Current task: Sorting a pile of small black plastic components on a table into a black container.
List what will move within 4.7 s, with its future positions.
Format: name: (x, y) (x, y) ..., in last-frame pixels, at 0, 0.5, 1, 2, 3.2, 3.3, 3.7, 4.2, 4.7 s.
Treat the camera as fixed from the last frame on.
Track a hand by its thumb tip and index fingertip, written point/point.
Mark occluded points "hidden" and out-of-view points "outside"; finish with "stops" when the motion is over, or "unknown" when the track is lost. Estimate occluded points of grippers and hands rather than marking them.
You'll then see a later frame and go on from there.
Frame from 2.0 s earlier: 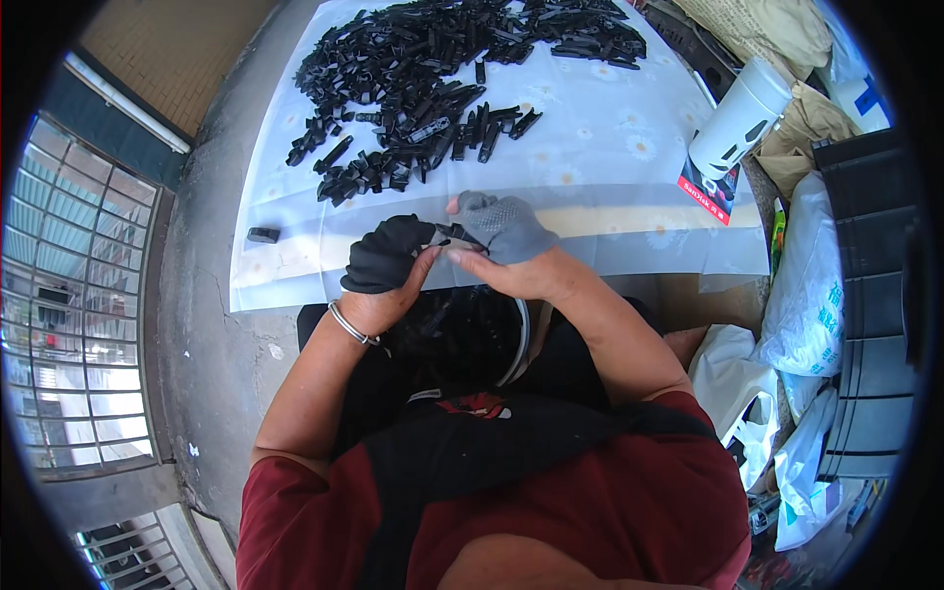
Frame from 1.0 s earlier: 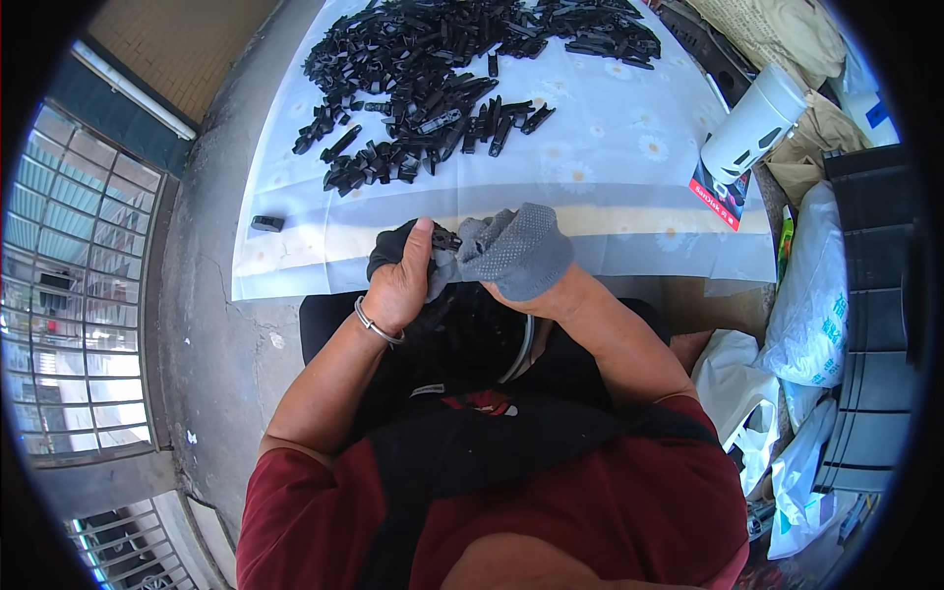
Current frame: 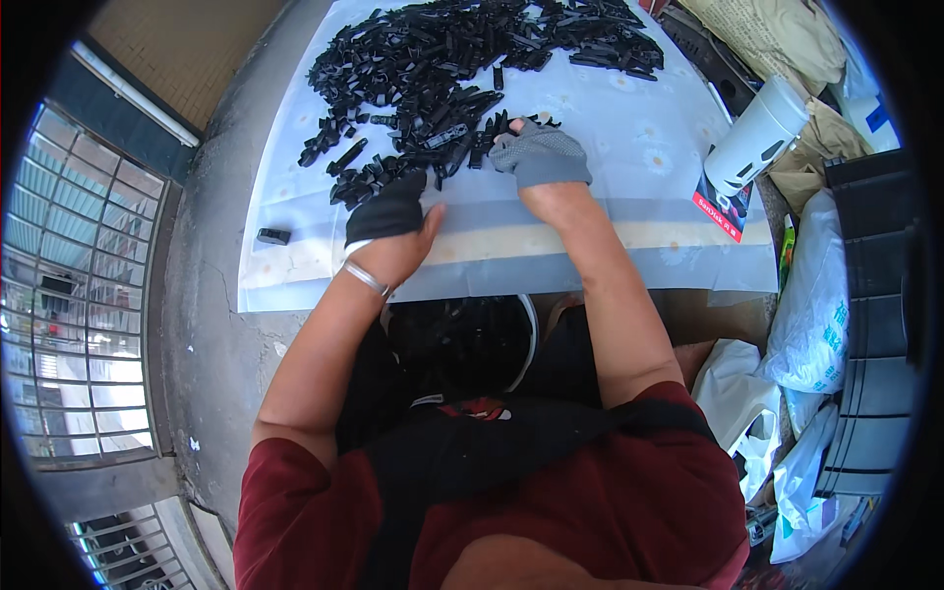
long black plastic clip piece: (503, 143) (488, 186) (458, 250) (450, 249) hidden hidden hidden hidden hidden
long black plastic clip piece: (541, 133) (541, 133) (541, 133) (541, 133) (528, 145) (524, 144) (537, 161) (453, 235) (442, 250)
left hand: (442, 210)/(424, 190) (432, 209)/(426, 186) (451, 251)/(436, 206) (427, 228)/(431, 256) (418, 203)/(423, 190) (423, 209)/(427, 195) (439, 224)/(433, 213) (441, 239)/(430, 207) (436, 235)/(443, 238)
right hand: (514, 151)/(502, 142) (508, 200)/(501, 183) (470, 264)/(465, 245) (485, 267)/(471, 251) (544, 159)/(541, 143) (540, 153)/(542, 140) (544, 164)/(548, 154) (469, 242)/(462, 221) (456, 260)/(458, 247)

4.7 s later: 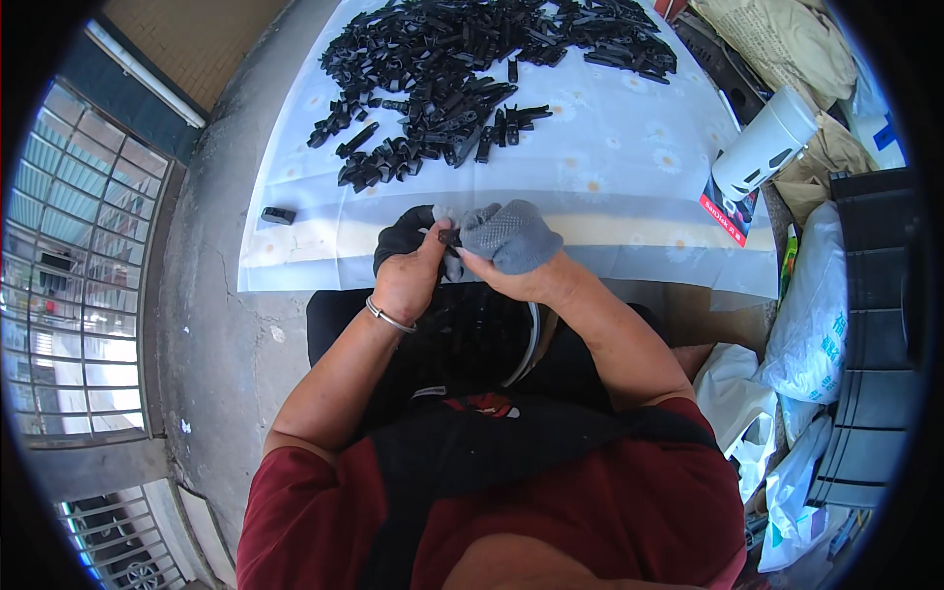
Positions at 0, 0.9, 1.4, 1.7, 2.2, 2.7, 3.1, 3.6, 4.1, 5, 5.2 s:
long black plastic clip piece: (484, 145) (484, 145) (484, 145) (484, 145) (466, 175) (446, 210) (429, 241) (446, 242) (441, 240) hidden hidden
long black plastic clip piece: hidden hidden hidden hidden hidden (468, 163) (468, 163) (468, 163) (468, 163) (464, 163) (455, 188)
small black plastic cap: hidden hidden hidden hidden hidden (433, 189) (433, 189) (433, 189) (433, 189) (433, 210) (433, 217)
left hand: (445, 222)/(451, 226) (430, 218)/(443, 246) (436, 223)/(441, 245) (427, 235)/(425, 248) (418, 191)/(425, 178) (413, 201)/(413, 183) (424, 238)/(431, 205) (432, 245)/(450, 237) (411, 220)/(429, 248) (442, 209)/(436, 194) (434, 221)/(427, 204)
right hand: (464, 248)/(467, 235) (490, 260)/(476, 238) (482, 264)/(475, 248) (461, 268)/(460, 249) (483, 178)/(487, 162) (493, 178)/(495, 164) (451, 253)/(435, 229) (441, 272)/(443, 240) (461, 258)/(464, 240) (486, 171)/(475, 163) (471, 205)/(470, 193)

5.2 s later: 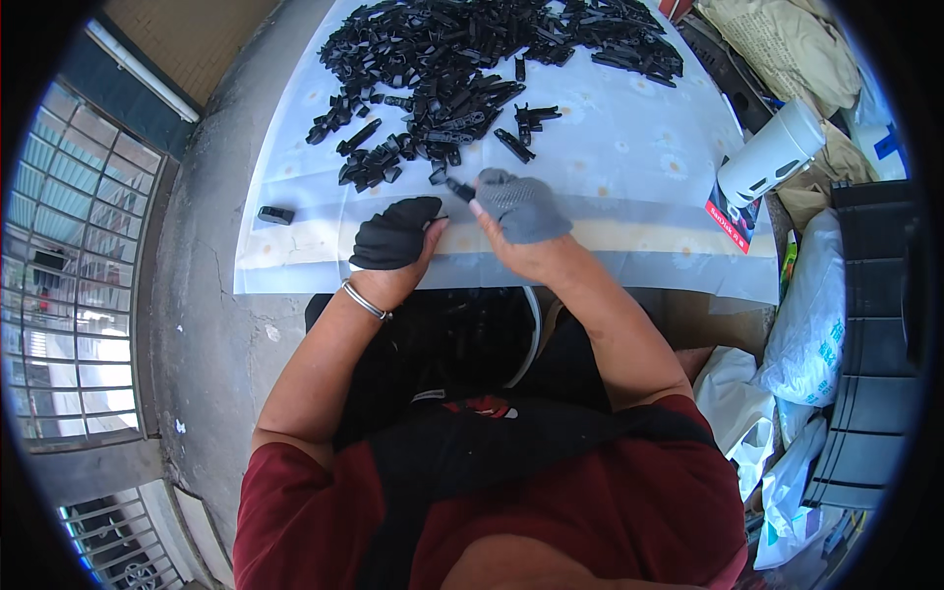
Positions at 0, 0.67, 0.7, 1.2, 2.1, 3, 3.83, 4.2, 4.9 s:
long black plastic clip piece: (462, 190) (455, 231) (456, 234) hidden hidden hidden hidden hidden hidden
long black plastic clip piece: (513, 145) (513, 145) (513, 145) (513, 145) (452, 228) (448, 236) hidden hidden hidden
left hand: (438, 223)/(431, 206) (417, 218)/(440, 236) (419, 219)/(438, 243) (430, 230)/(432, 254) (447, 225)/(437, 204) (423, 212)/(440, 244) (436, 166)/(435, 152) (418, 194)/(418, 182) (409, 213)/(410, 186)
right hand: (477, 208)/(476, 195) (460, 254)/(463, 229) (465, 257)/(467, 233) (453, 271)/(452, 260) (470, 239)/(465, 222) (476, 262)/(467, 243) (474, 145)/(463, 138) (518, 201)/(518, 185) (499, 238)/(493, 222)

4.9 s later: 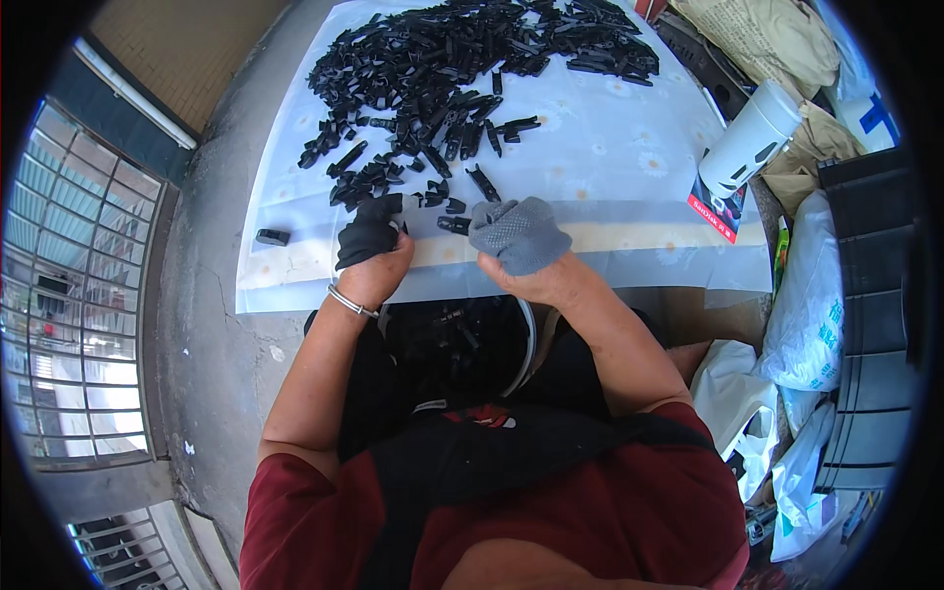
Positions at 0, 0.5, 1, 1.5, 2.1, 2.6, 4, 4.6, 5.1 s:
long black plastic clip piece: (456, 226) (442, 286) (432, 268) (450, 260) hidden hidden hidden hidden hidden
long black plastic clip piece: (482, 183) (482, 183) (482, 183) (482, 183) (482, 183) (459, 220) hidden hidden hidden
small black plastic cap: (413, 201) (413, 201) (413, 201) (413, 201) (413, 201) (424, 231) hidden hidden hidden
left hand: (398, 228)/(398, 202) (451, 281)/(450, 241) (429, 262)/(441, 253) (421, 243)/(430, 275) (410, 246)/(402, 241) (419, 234)/(413, 218) (420, 264)/(404, 261) (415, 214)/(429, 197) (436, 240)/(446, 233)
right hand: (484, 248)/(478, 232) (455, 301)/(441, 267) (443, 286)/(444, 262) (478, 277)/(474, 261) (484, 232)/(474, 221) (476, 240)/(465, 223) (483, 238)/(469, 223) (498, 185)/(491, 168) (452, 266)/(454, 253)

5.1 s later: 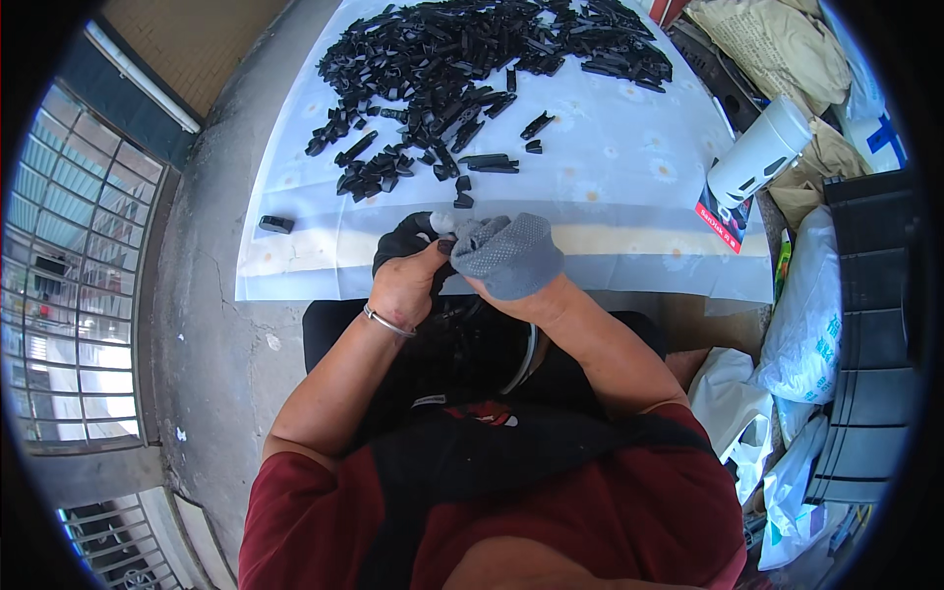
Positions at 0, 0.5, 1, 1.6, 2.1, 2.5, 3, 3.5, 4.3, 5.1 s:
long black plastic clip piece: (484, 159) (484, 159) (484, 159) (484, 159) (476, 158) (488, 210) (461, 228) (452, 246) (458, 247) hidden
small black plastic cap: (463, 201) (463, 201) (463, 201) (463, 201) (456, 208) (444, 211) (445, 226) (445, 245) hidden hidden
left hand: (444, 235)/(455, 228) (430, 222)/(440, 255) (434, 221)/(436, 246) (439, 255)/(428, 266) (456, 212)/(452, 196) (448, 205)/(435, 194) (445, 227)/(444, 224) (452, 240)/(463, 238) (438, 231)/(440, 252) (432, 251)/(418, 258)
right hand: (460, 262)/(462, 248) (482, 261)/(477, 246) (483, 271)/(479, 256) (463, 284)/(458, 265) (491, 168)/(489, 152) (514, 225)/(505, 207) (479, 249)/(476, 233) (465, 265)/(469, 249) (479, 273)/(469, 257) (474, 249)/(476, 229)

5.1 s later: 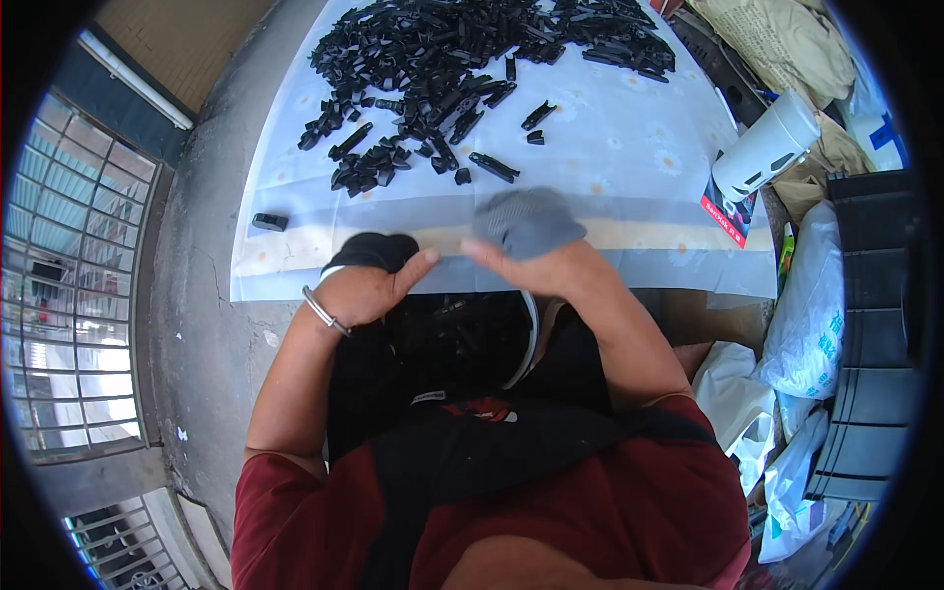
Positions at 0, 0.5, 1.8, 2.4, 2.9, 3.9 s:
long black plastic clip piece: (494, 167) (491, 166) hidden (439, 229) (435, 234) hidden
left hand: (430, 247)/(415, 254) (453, 189)/(451, 172) (390, 209)/(384, 204) (402, 207)/(399, 208) (400, 219)/(418, 254) (411, 214)/(398, 200)
right hand: (475, 244)/(476, 223) (497, 189)/(498, 175) (459, 180)/(471, 164) (438, 249)/(455, 223) (452, 254)/(452, 232) (458, 156)/(449, 151)

